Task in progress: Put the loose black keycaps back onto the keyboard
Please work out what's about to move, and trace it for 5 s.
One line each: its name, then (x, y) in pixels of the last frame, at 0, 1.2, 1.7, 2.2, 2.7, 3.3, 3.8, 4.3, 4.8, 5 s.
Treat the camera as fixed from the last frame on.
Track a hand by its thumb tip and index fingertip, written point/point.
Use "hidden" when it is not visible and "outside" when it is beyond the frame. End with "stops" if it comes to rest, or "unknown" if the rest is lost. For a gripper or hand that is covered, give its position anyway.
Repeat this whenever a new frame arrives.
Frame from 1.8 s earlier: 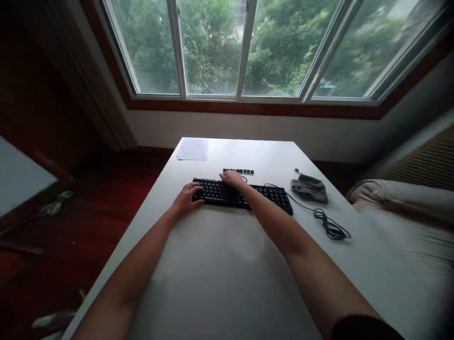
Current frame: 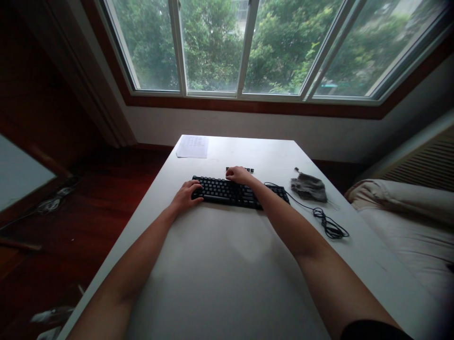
black keycap: (228, 169) (228, 169) (228, 169) (229, 171) (233, 176) (230, 180) (230, 178) (229, 179) hidden hidden
left hand: (201, 198)/(203, 188) (201, 198)/(203, 188) (202, 198)/(203, 188) (201, 198)/(203, 188) (201, 198)/(202, 188) (201, 198)/(202, 188) (203, 199)/(207, 189) (207, 203)/(214, 191) stops

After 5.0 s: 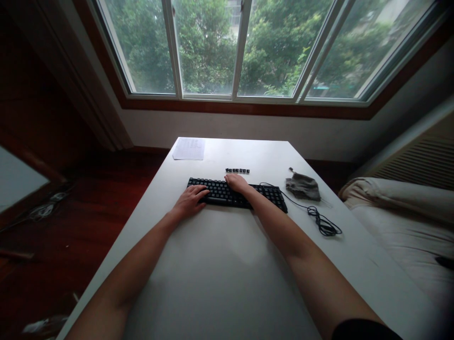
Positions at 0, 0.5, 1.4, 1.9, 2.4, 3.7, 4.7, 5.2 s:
black keycap: (227, 170) (227, 170) (226, 171) (227, 179) (227, 180) (226, 179) hidden hidden
left hand: (204, 204)/(211, 192) (203, 199)/(204, 189) stops
right hand: (225, 178)/(228, 181) (219, 175)/(222, 179) (227, 171)/(227, 169) (228, 181)/(228, 180) stops

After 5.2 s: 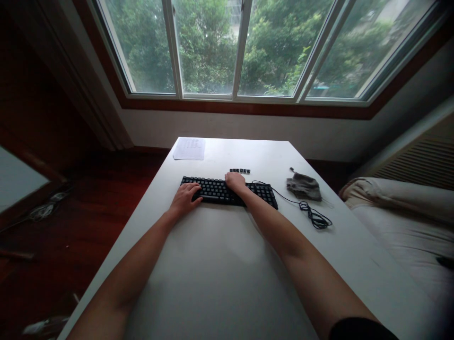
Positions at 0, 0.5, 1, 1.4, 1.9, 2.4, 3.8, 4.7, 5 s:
black keycap: (231, 170) (231, 170) (231, 170) (231, 170) (230, 173) (230, 179) hidden hidden hidden
right hand: (227, 176)/(229, 178) (232, 173)/(233, 170) (233, 172)/(232, 169) (232, 171)/(231, 169) (230, 174)/(230, 173) (231, 181)/(230, 180) (234, 178)/(233, 178) (236, 175)/(236, 171) (236, 176)/(236, 172)

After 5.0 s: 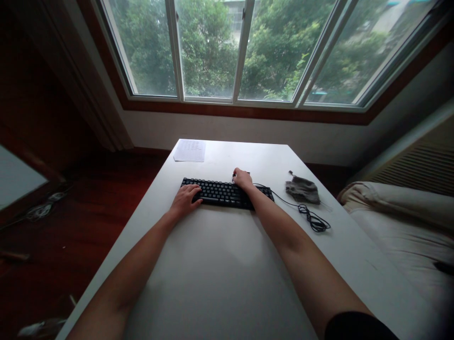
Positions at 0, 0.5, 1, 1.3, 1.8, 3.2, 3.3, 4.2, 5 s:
black keycap: (238, 173) (238, 173) (238, 173) (238, 173) (238, 173) (239, 173) (238, 173) (238, 183) (238, 184)
right hand: (236, 178)/(236, 175) (236, 184)/(234, 182) (235, 185)/(234, 184) (235, 179)/(236, 182) (237, 181)/(235, 181) (239, 176)/(240, 173) (239, 175)/(239, 172) (238, 185)/(238, 184) (238, 186)/(238, 184)

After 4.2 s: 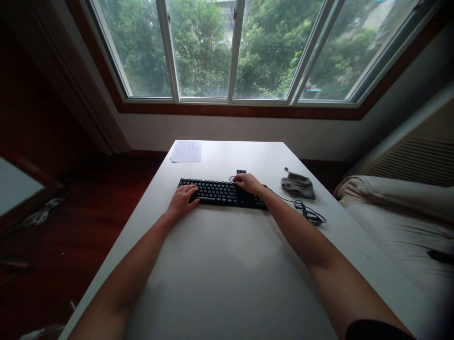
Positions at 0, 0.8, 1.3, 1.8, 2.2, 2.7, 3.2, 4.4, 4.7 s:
black keycap: (238, 171) (238, 171) (238, 171) (238, 171) (238, 171) (238, 172) (239, 177) (240, 181) (239, 182)
right hand: (235, 184)/(235, 182) (235, 184)/(235, 182) (234, 177)/(236, 182) (234, 181)/(235, 183) (238, 174)/(240, 172) (239, 174)/(240, 171) (241, 178)/(239, 176) (241, 180)/(240, 180) (239, 179)/(242, 182)

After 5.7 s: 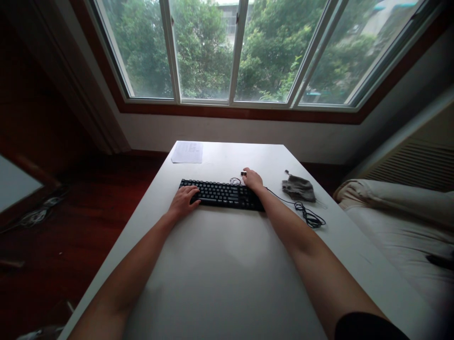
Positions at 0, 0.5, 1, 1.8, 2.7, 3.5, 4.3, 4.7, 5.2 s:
black keycap: (242, 173) (243, 174) (246, 182) (244, 186) (245, 186) (245, 186) (243, 184) hidden hidden
right hand: (245, 176)/(245, 171) (245, 178)/(244, 175) (248, 183)/(246, 181) (248, 188)/(245, 186) (247, 187)/(245, 185) (247, 188)/(245, 186) (242, 180)/(245, 183) (241, 181)/(243, 184) (245, 181)/(247, 186)

